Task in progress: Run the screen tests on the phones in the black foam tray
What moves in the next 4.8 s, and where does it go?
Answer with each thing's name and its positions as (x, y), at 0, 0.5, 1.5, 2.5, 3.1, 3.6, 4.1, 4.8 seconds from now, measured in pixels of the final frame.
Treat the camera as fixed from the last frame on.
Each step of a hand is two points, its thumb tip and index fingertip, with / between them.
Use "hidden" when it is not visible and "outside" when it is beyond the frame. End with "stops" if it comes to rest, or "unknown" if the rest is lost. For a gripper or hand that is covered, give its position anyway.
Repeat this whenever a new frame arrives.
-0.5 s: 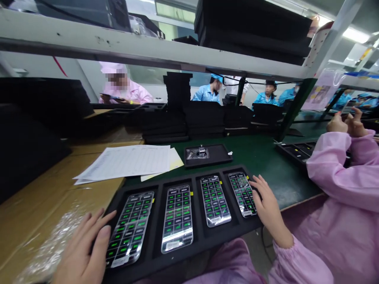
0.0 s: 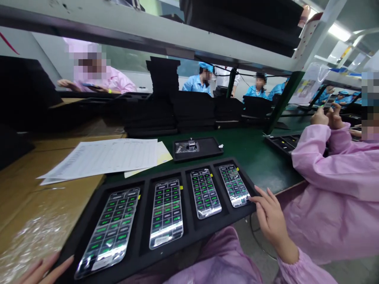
right hand: (259, 204)/(250, 200) (224, 219)/(213, 214) unknown

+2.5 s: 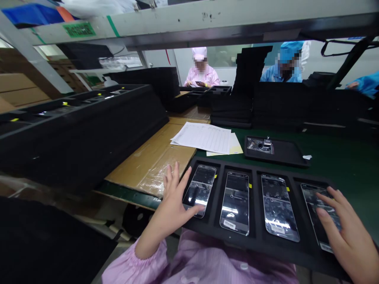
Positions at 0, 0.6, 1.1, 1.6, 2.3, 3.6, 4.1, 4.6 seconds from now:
right hand: (320, 211)/(314, 197) (354, 216)/(378, 202) (340, 210)/(361, 196) (336, 207)/(343, 194) (368, 222)/outside (337, 217)/(362, 193) unknown

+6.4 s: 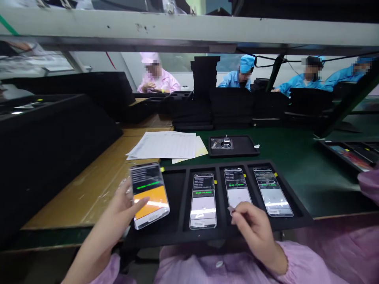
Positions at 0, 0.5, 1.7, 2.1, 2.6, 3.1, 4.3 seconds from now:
smartphone with yellow tab: (162, 198) (171, 189) stops
small metal test plugs: (232, 211) (239, 202) hidden (272, 195) hidden hidden (302, 191)
right hand: (234, 214)/(234, 225) (243, 205)/(242, 216) (218, 233)/(225, 243) (273, 192)/(277, 203) (279, 189)/(280, 197) (284, 187)/(280, 197) (305, 193)/(301, 207)

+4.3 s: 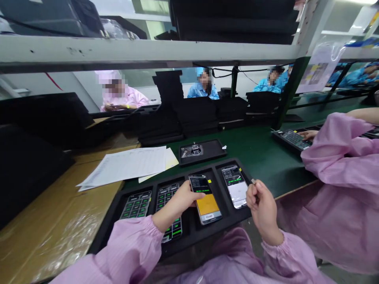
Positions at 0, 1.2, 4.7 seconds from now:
smartphone with yellow tab: (236, 185) (232, 167) (227, 188)
small metal test plugs: (253, 181) (257, 203) (210, 153)
left hand: (206, 191)/(199, 182) (237, 171)/(232, 159) unknown
right hand: (254, 182)/(255, 196) (256, 192)/(259, 199) (248, 178)/(242, 179)

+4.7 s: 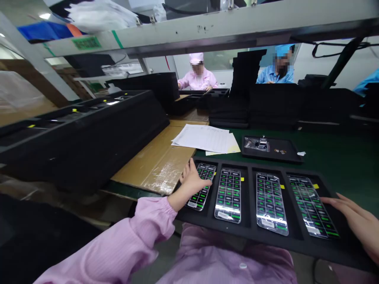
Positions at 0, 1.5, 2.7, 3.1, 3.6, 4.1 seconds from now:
right hand: (336, 204)/(321, 200) (279, 203)/(272, 191) (314, 207)/(302, 192) (265, 202)/(251, 190) (249, 200)/(237, 190) (277, 205)/(264, 194)

